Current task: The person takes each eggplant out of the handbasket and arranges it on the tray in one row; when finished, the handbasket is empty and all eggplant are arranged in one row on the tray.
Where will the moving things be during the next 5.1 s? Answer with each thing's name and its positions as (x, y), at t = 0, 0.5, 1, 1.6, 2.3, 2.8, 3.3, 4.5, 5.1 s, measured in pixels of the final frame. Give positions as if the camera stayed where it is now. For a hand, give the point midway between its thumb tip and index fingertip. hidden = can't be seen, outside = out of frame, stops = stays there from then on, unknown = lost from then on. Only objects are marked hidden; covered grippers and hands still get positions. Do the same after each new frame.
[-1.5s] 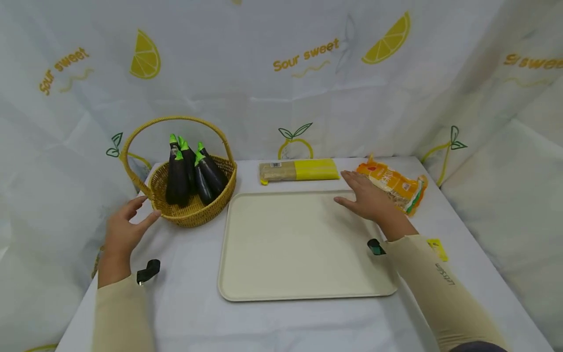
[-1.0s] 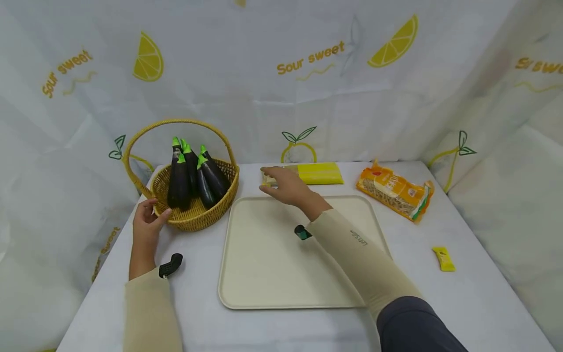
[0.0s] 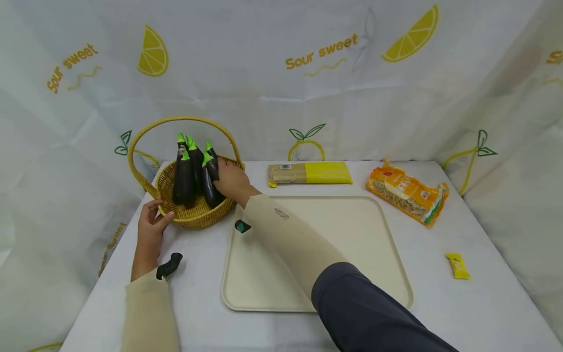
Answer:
dark eggplant with green stem: (217, 172) (223, 176) (248, 216) (246, 228) (246, 237) stops
dark eggplant with green stem: (210, 183) (210, 183) (210, 183) (210, 183) (208, 185) (207, 185) (229, 186) (270, 233) (270, 233)
right hand: (221, 169) (230, 164) (256, 204) (251, 203) (211, 180) (215, 176) (238, 176) (256, 193) (221, 167)

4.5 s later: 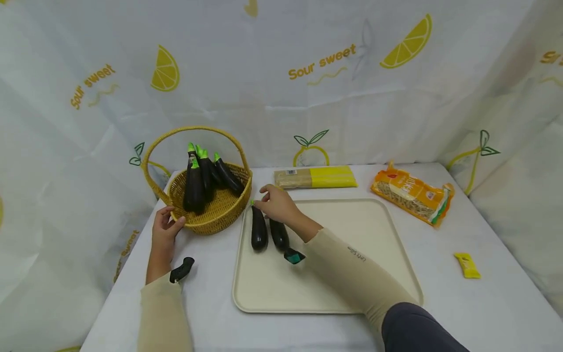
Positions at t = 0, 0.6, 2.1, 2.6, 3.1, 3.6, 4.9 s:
dark eggplant with green stem: (228, 176) (224, 170) (289, 205) (291, 224) (294, 225) hidden hidden
dark eggplant with green stem: (206, 174) (206, 174) (206, 174) (206, 174) (206, 174) (206, 174) (221, 180)
right hand: (263, 197) (229, 173) (300, 204) (300, 218) (292, 211) (241, 193) (230, 177)

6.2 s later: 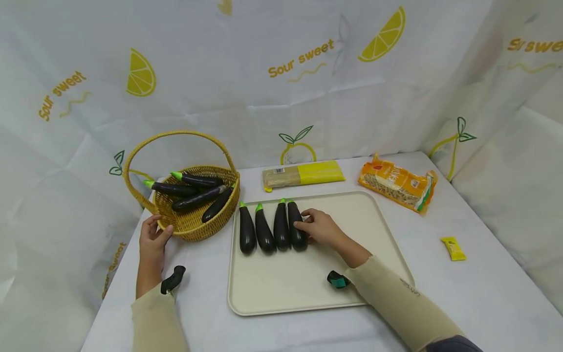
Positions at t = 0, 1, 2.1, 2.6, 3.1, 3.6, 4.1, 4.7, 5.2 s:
dark eggplant with green stem: (216, 205) (216, 205) (212, 189) (192, 187) (204, 186) (259, 187) (305, 199) (316, 221) (313, 225)
right hand: (304, 219) (231, 188) (203, 201) (204, 189) (207, 186) (262, 186) (311, 195) (319, 214) (318, 216)

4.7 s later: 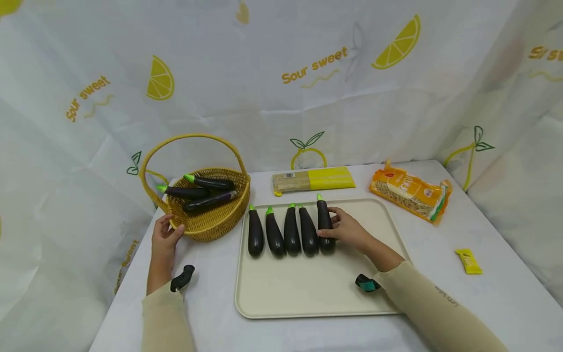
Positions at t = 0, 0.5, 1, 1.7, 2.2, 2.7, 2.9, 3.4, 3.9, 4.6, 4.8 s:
dark eggplant with labeled tip: (208, 202) (208, 202) (208, 202) (208, 202) (208, 202) (205, 201) (207, 207) (203, 209) (212, 202) (238, 192) (266, 194)
right hand: (329, 219) (327, 221) (322, 207) (233, 187) (219, 191) (227, 197) (228, 200) (223, 200) (216, 178) (244, 160) (272, 163)

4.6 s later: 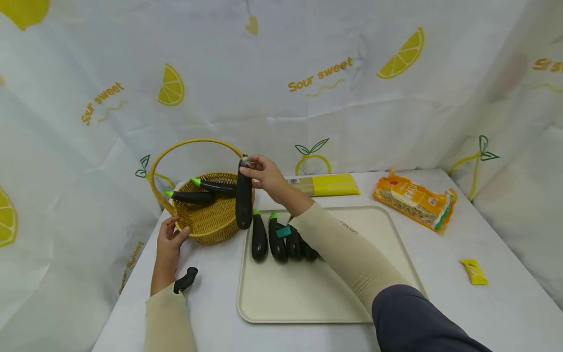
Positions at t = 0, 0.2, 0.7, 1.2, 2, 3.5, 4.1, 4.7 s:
dark eggplant with labeled tip: (244, 194) (271, 196) (327, 204) (339, 231) stops
right hand: (250, 164) (277, 167) (332, 177) (338, 208) (324, 195) (221, 192) (227, 198) (226, 188)

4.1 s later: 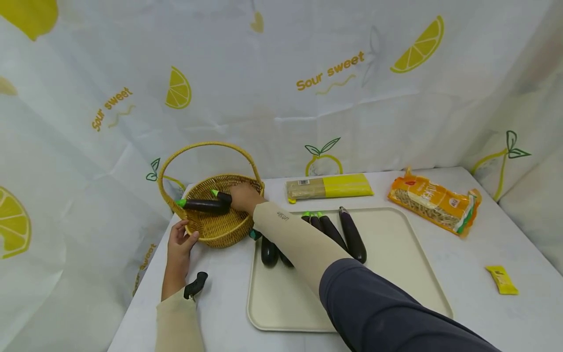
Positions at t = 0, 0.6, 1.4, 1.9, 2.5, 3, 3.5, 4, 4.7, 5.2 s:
dark eggplant with green stem: (228, 198) (232, 195) (264, 201) (317, 204) (371, 221) (373, 239) (376, 235) stops
right hand: (236, 200) (234, 191) (265, 192) (319, 193) (374, 206) (375, 223) (378, 216) (310, 196) (218, 195) (214, 203)

